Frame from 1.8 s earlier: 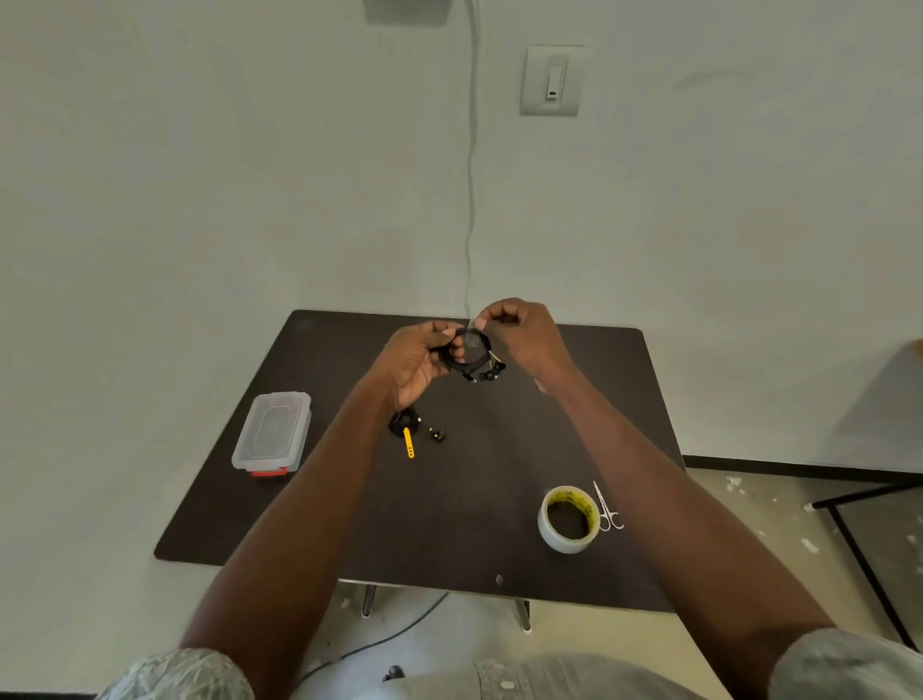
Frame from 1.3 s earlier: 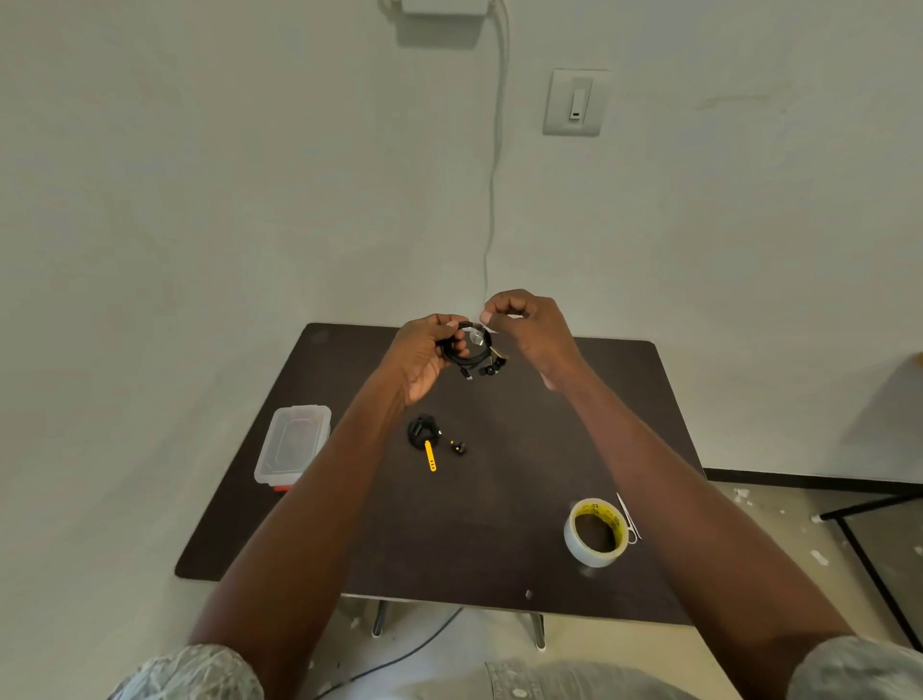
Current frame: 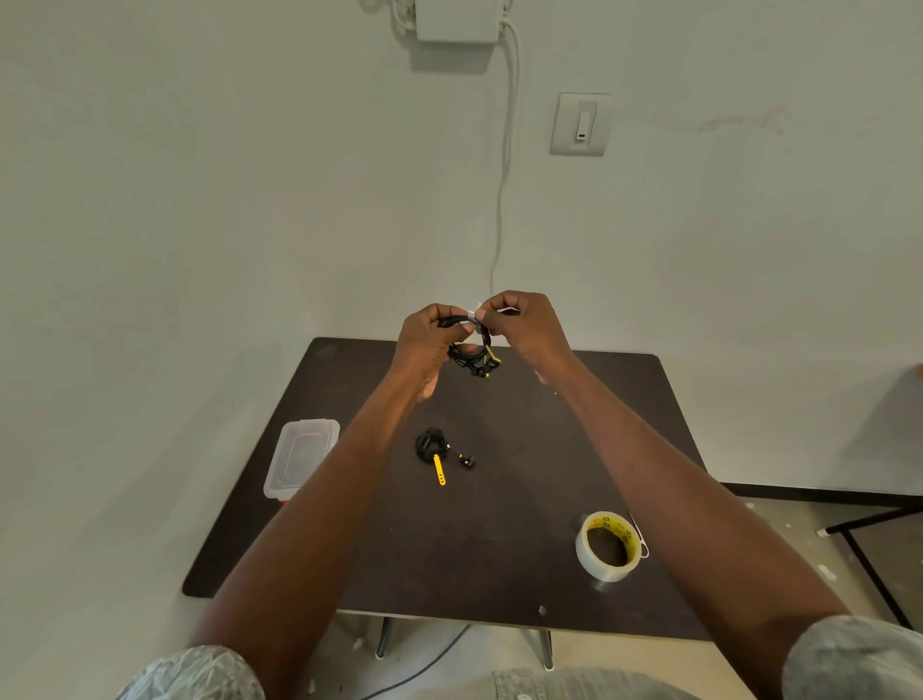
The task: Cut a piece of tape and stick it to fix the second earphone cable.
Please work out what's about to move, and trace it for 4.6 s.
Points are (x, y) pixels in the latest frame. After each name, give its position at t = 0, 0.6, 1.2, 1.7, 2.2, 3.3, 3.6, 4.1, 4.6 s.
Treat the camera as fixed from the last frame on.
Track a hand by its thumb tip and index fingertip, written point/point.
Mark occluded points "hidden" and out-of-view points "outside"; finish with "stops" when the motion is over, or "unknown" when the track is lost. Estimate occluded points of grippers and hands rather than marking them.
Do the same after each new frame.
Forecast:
coiled black earphone cable: (472, 348) (468, 344) (465, 339) (467, 331) (469, 330) (463, 349) (462, 358) (452, 377) (473, 425)
left hand: (472, 332)/(468, 320) (457, 332)/(463, 316) (459, 327)/(463, 312) (457, 320)/(435, 304) (463, 313)/(468, 317) (472, 320)/(470, 331) (468, 340)/(468, 338) (459, 360)/(457, 361) (471, 400)/(468, 410)
right hand: (479, 314)/(480, 319) (487, 324)/(487, 308) (468, 318)/(466, 312) (469, 312)/(465, 312) (473, 301)/(469, 312) (490, 343)/(483, 338) (489, 348)/(482, 345) (475, 374)/(471, 367) (485, 414)/(482, 412)

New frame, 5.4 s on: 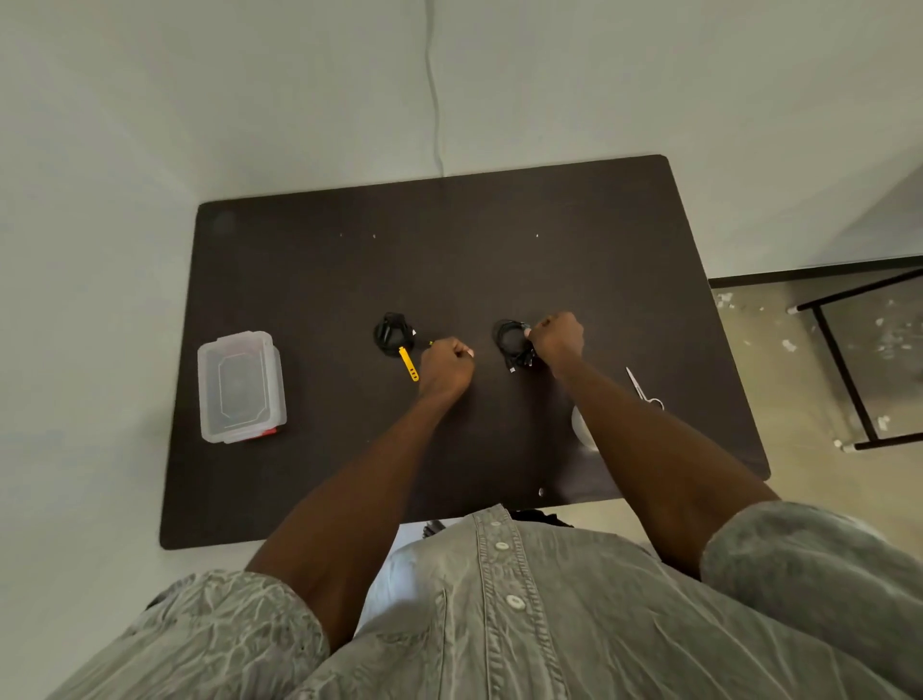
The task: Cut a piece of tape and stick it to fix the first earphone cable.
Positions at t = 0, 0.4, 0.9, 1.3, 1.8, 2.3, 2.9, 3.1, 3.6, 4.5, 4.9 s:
tape roll with yellow core: (584, 429) (584, 429) (584, 429) (623, 433) (630, 415) (635, 417) (628, 414) (624, 413) (624, 415) (615, 411) (615, 414)
left hand: (462, 357)/(472, 359) (466, 379)/(478, 377) (517, 428)/(532, 429) (560, 420)/(563, 422) (565, 389)/(578, 414) (587, 415)/(585, 415) (572, 415)/(577, 415) (567, 417)/(571, 413) stops
right hand: (529, 332)/(535, 339) (566, 349)/(554, 345) (641, 404)/(663, 412) (633, 431)/(639, 432) (640, 412)/(644, 393) (639, 409)/(648, 388) (635, 410)/(642, 387) (629, 411)/(640, 388) (628, 413)/(643, 381) (640, 416)/(659, 401) (637, 421)/(628, 410)

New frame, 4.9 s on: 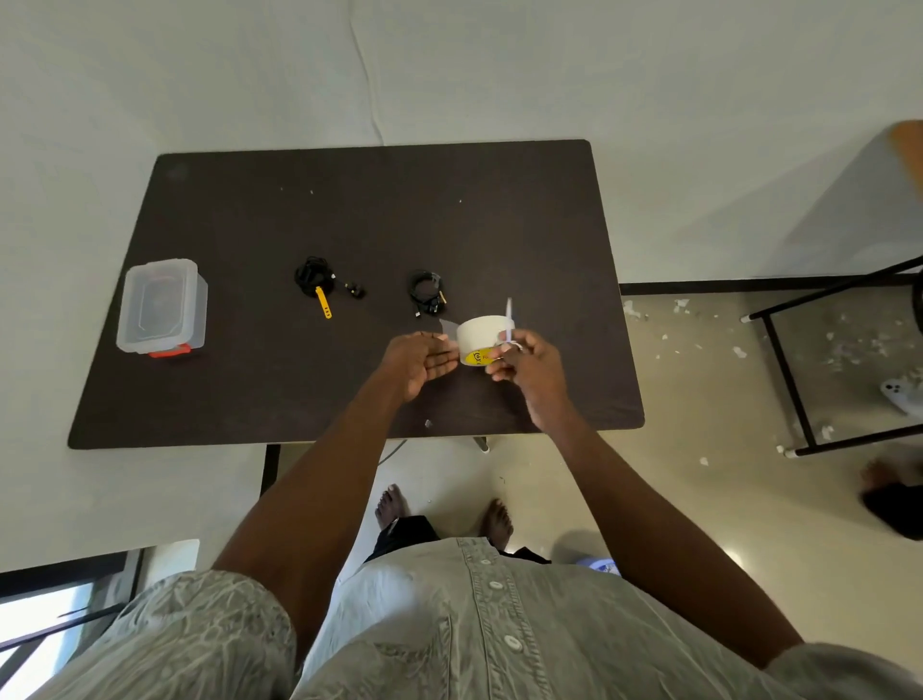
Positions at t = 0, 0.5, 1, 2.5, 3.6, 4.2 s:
small silver scissors: (509, 332) (458, 375) (459, 381) (464, 372) stops
right hand: (505, 350)/(500, 341) (452, 393)/(449, 385) (451, 390)/(448, 401) (455, 380)/(450, 386) (454, 375)/(451, 383) (453, 378)/(449, 396)

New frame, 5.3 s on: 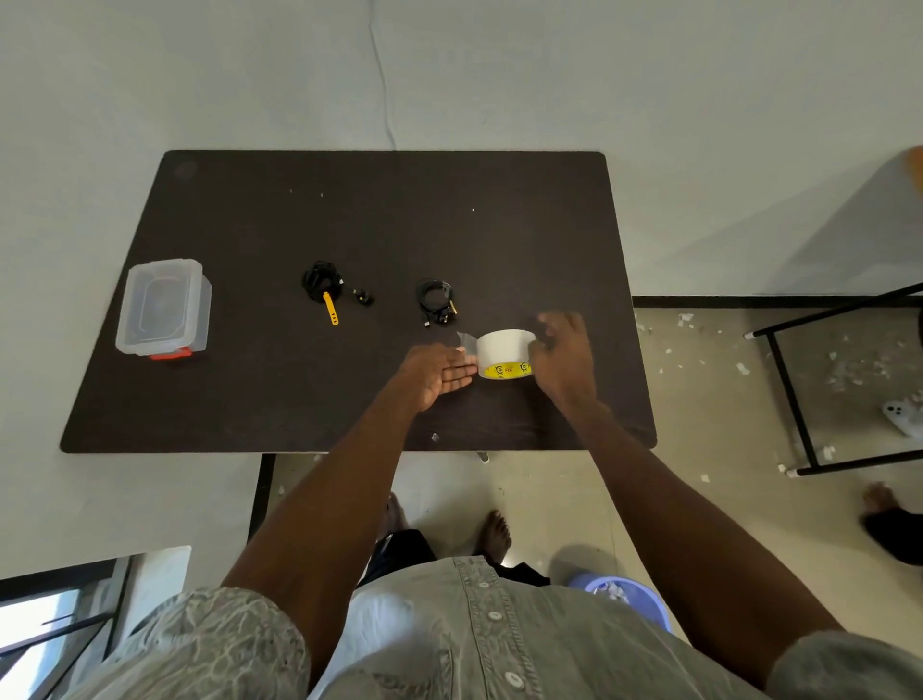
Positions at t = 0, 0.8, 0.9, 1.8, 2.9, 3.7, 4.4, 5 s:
small piece of clear tape: hidden hidden (452, 346) (444, 344) (415, 327) (317, 282) (324, 280) (337, 282)
left hand: (462, 359)/(468, 357) (463, 363)/(465, 361) (456, 358)/(463, 358) (447, 356)/(449, 352) (410, 339)/(418, 334) (317, 295)/(323, 287) (296, 279)/(295, 283) (316, 284)/(317, 279)
right hand: (536, 343)/(543, 319) (494, 371)/(498, 324) (495, 369)/(503, 323) (506, 366)/(510, 314) (515, 324)/(523, 330) (321, 295)/(320, 292) (335, 288)/(328, 286) (347, 286)/(341, 286)

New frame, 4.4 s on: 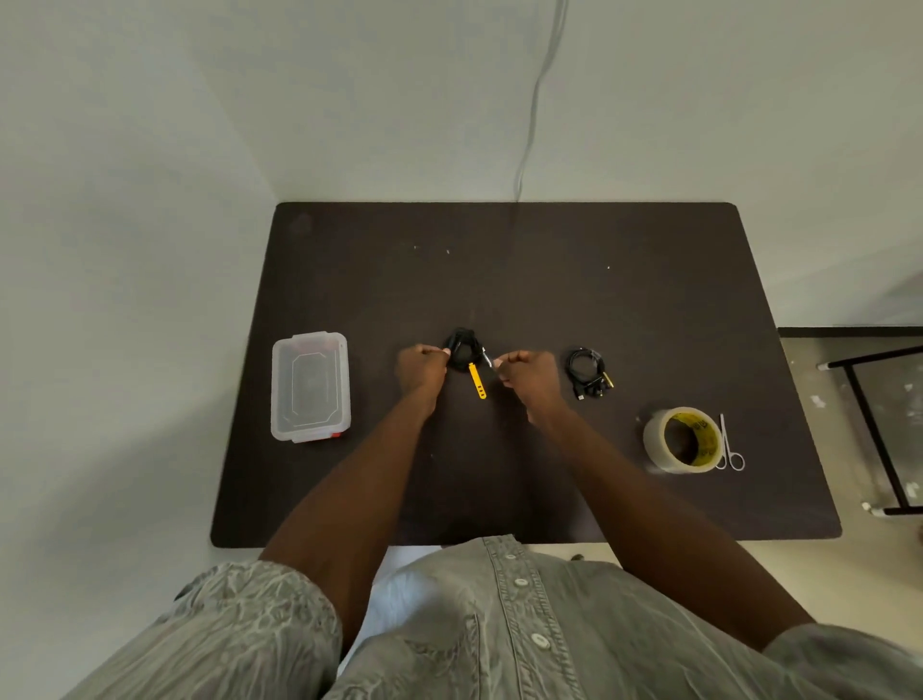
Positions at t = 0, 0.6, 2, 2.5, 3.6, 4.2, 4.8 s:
black earphone coil with yellow tag: (466, 352) (474, 357) (513, 376) (524, 371) (535, 363) (533, 355) (536, 340)
small piece of clear tape: (487, 359) (496, 359) (554, 363) (554, 354) (546, 339) (536, 328) (539, 318)
left hand: (445, 352)/(445, 356) (464, 355)/(461, 349) (526, 373)/(526, 358) (539, 356)/(530, 346) (540, 348)/(536, 338) (528, 328)/(529, 328) (526, 327)/(525, 318)
right hand: (496, 366)/(495, 367) (505, 362)/(504, 365) (558, 374)/(564, 374) (555, 369)/(557, 367) (549, 348)/(550, 353) (540, 335)/(545, 346) (548, 334)/(549, 332)

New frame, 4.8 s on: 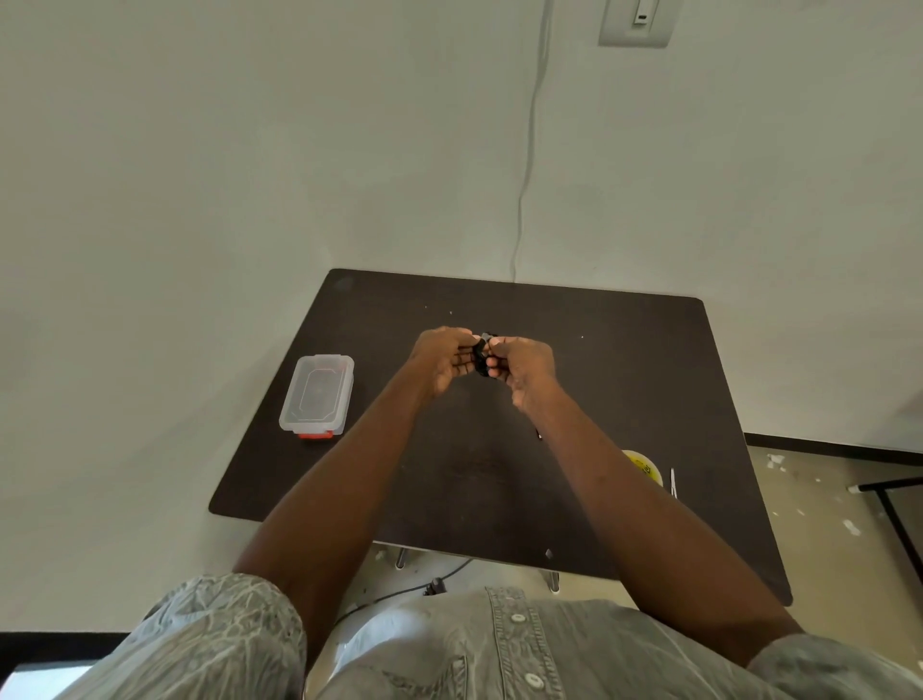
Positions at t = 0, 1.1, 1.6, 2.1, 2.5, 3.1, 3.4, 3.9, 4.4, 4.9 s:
black earphone coil with yellow tag: (483, 357) (481, 348) (475, 339) (459, 331) (462, 320) (485, 324) (491, 327) (498, 331) stops
small piece of clear tape: (485, 338) hidden hidden (464, 309) (470, 300) hidden hidden hidden hidden hidden
left hand: (474, 344)/(476, 338) (477, 337)/(482, 331) (470, 328)/(475, 321) (455, 311)/(461, 301) (455, 300)/(465, 291) (485, 288)/(479, 296) (489, 307)/(481, 305) (488, 320)/(487, 312) (485, 315)/(473, 307) (484, 313)/(482, 308)
right hand: (491, 351)/(489, 347) (490, 345)/(486, 340) (486, 333)/(500, 314) (476, 327)/(470, 316) (483, 310)/(477, 293) (486, 317)/(491, 308) (485, 316)/(498, 298) (506, 325)/(504, 303) (506, 322)/(509, 312) (504, 324)/(506, 313)

